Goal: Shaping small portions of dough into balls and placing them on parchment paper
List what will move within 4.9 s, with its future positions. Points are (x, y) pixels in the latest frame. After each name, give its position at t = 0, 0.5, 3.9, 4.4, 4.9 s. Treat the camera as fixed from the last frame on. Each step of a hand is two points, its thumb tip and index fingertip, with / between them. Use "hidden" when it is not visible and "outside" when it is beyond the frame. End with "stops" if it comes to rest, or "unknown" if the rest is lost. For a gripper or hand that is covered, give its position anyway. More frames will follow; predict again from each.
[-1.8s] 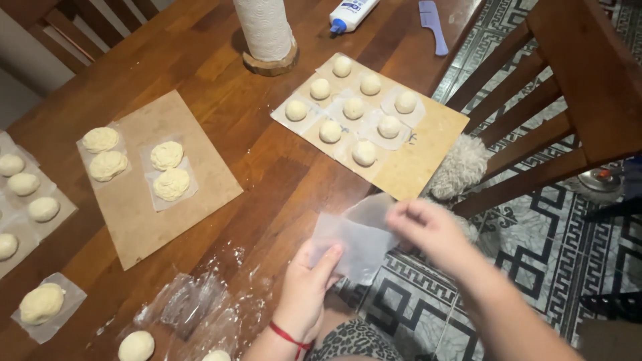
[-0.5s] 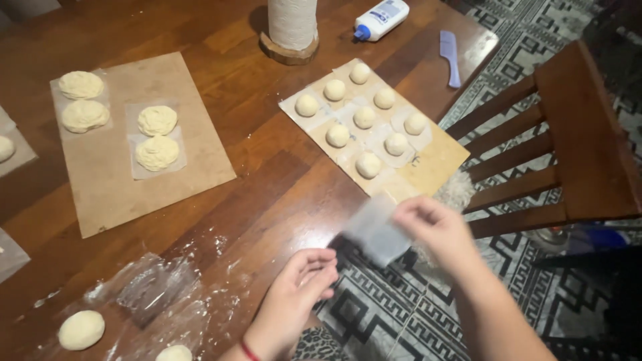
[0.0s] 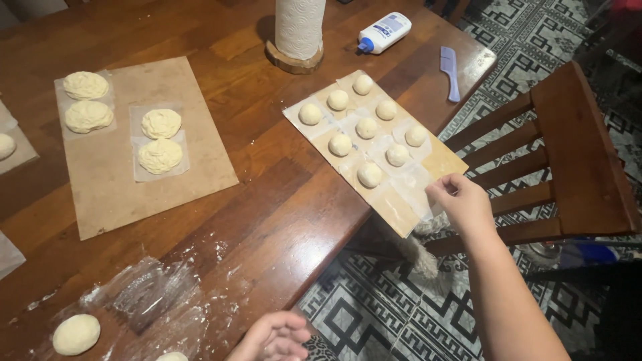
translucent parchment square: (418, 191) (338, 226) stops
left hand: outside/(302, 327) outside unknown
right hand: (430, 188)/(435, 194) (457, 172)/(463, 156) (340, 142)/(346, 124) (304, 155)/(306, 136) (252, 193)/(244, 169)

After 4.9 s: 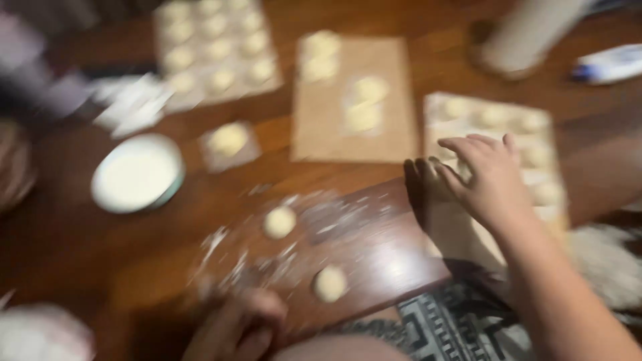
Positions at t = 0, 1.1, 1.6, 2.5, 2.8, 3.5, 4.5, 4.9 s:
pale blue bowl of flour: (137, 173) (137, 173) (137, 173) (137, 173) (137, 173) (137, 173) (246, 220) (249, 235)
smooth dough ball: (330, 284) (452, 224) stops
smooth dough ball: (280, 222) (279, 222) (401, 212) hidden hidden hidden hidden hidden
left hand: (263, 332)/(271, 320) (283, 236)/(285, 210) (402, 234)/(412, 211) (514, 278)/(528, 245) (357, 316)/(359, 332) (162, 335)/(164, 320) (101, 335)/(103, 320) (108, 337)/(111, 324)
right hand: (439, 171)/(442, 146) (451, 234)/(454, 212) (562, 266)/(568, 250) (558, 264)/(563, 248) (462, 210)/(461, 187) (210, 161)/(220, 145) (277, 185)/(246, 173) (280, 198)/(246, 185)

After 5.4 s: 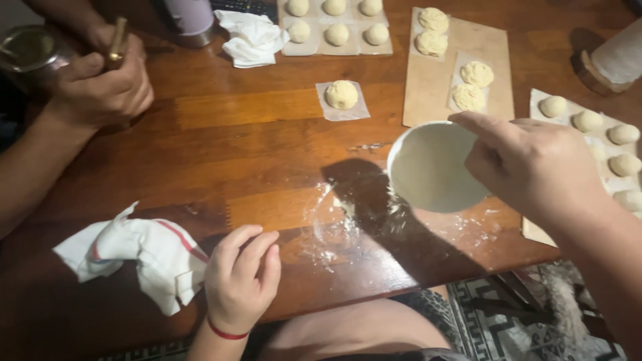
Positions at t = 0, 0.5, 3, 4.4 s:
pale blue bowl of flour: (438, 166) (508, 168) (295, 111) (295, 111)
small portion of dough: (476, 73) (476, 73) (510, 31) (377, 213)
translucent parchment square: (473, 72) (473, 72) (506, 21) (275, 190)
left hand: (270, 245)/(272, 233) (269, 243)/(272, 232) (273, 236)/(267, 223) (255, 208)/(249, 206)
right hand: (488, 144)/(458, 127) (565, 149)/(541, 124) (499, 47)/(512, 24) (390, 209)/(394, 180)

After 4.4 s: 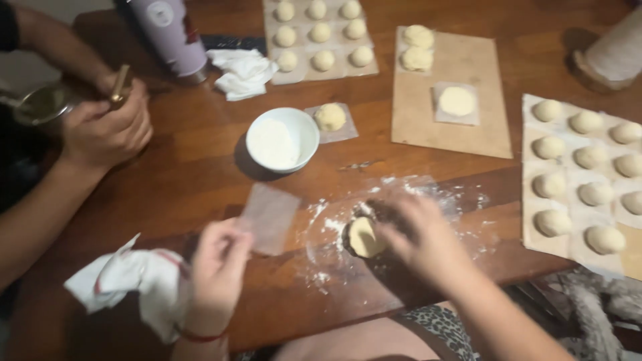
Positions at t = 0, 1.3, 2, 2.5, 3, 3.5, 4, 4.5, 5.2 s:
small portion of dough: (366, 237) (362, 242) (362, 242) (362, 242) (362, 242) (331, 245) (358, 208) (387, 227) (363, 237)
small portion of dough: (456, 101) (353, 207) (346, 250) (375, 243) (433, 235) (440, 230) stops
translucent parchment square: (268, 219) (253, 222) stops
translucent parchment square: (456, 104) (334, 208) (331, 253) (337, 260) (252, 226) stops
left hand: (247, 238)/(241, 236) (329, 246)/(334, 219) (321, 251)/(331, 240) (317, 255)/(329, 261) (226, 228)/(226, 232) (218, 228)/(202, 212) (226, 229)/(215, 213) (244, 228)/(237, 213) (361, 236)/(357, 225)
right hand: (380, 231)/(382, 203) (376, 216)/(373, 200) (354, 287)/(359, 244) (391, 246)/(387, 228) (449, 249)/(447, 216) (343, 270)/(336, 246) (363, 228)/(361, 212) (396, 243)/(394, 231) (395, 227)/(377, 227)

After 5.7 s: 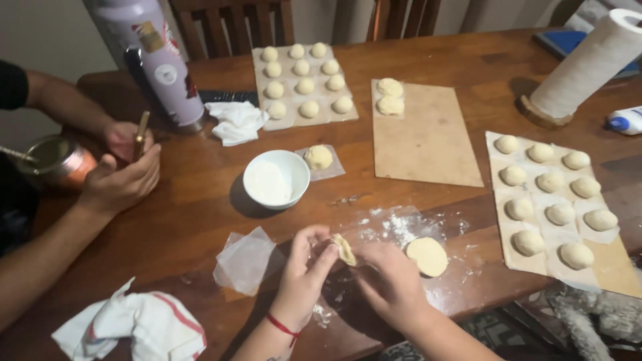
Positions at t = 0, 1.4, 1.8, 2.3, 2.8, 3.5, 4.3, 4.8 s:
small portion of dough: (344, 249) (342, 258) (336, 246) (333, 255) (341, 259) (347, 245) (344, 266) (353, 249)
left hand: (335, 249)/(329, 234) (326, 247)/(342, 241) (323, 253)/(316, 230) (337, 254)/(343, 238) (347, 255)/(353, 248) (350, 261)/(344, 233) (341, 254)/(350, 255) (348, 258)/(339, 248)
right hand: (356, 270)/(352, 254) (369, 261)/(361, 244) (380, 258)/(372, 242) (348, 285)/(359, 249) (349, 278)/(365, 249) (359, 266)/(358, 248) (344, 286)/(360, 256) (365, 264)/(371, 241)

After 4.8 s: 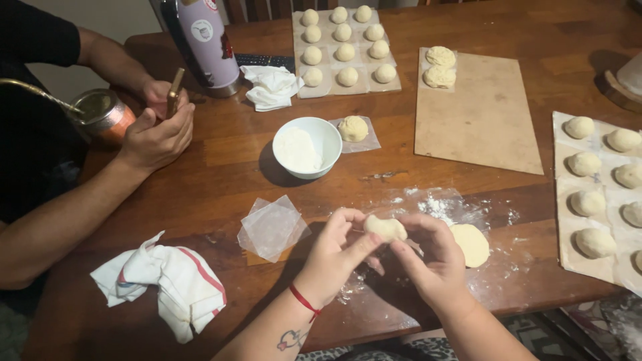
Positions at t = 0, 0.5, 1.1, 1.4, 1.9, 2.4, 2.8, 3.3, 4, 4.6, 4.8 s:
small portion of dough: (384, 229) (364, 238) (370, 250) (374, 241) (364, 248) (353, 247) (359, 238) (372, 265) (375, 259) (377, 253) (378, 252)
left hand: (378, 238)/(369, 226) (371, 232)/(379, 229) (370, 230)/(380, 240) (384, 243)/(388, 237) (380, 239)/(381, 252) (353, 224)/(370, 236) (335, 256)/(361, 203) (370, 246)/(390, 239) (305, 232)/(319, 185) (300, 226)/(317, 190) (291, 222)/(313, 189)
right hand: (396, 246)/(406, 222) (372, 264)/(392, 237) (379, 267)/(387, 242) (385, 256)/(388, 240) (380, 255)/(381, 241) (376, 259)/(384, 232) (367, 256)/(360, 232) (381, 250)/(360, 246) (357, 280)/(348, 246) (337, 266)/(328, 235) (375, 258)/(364, 230)

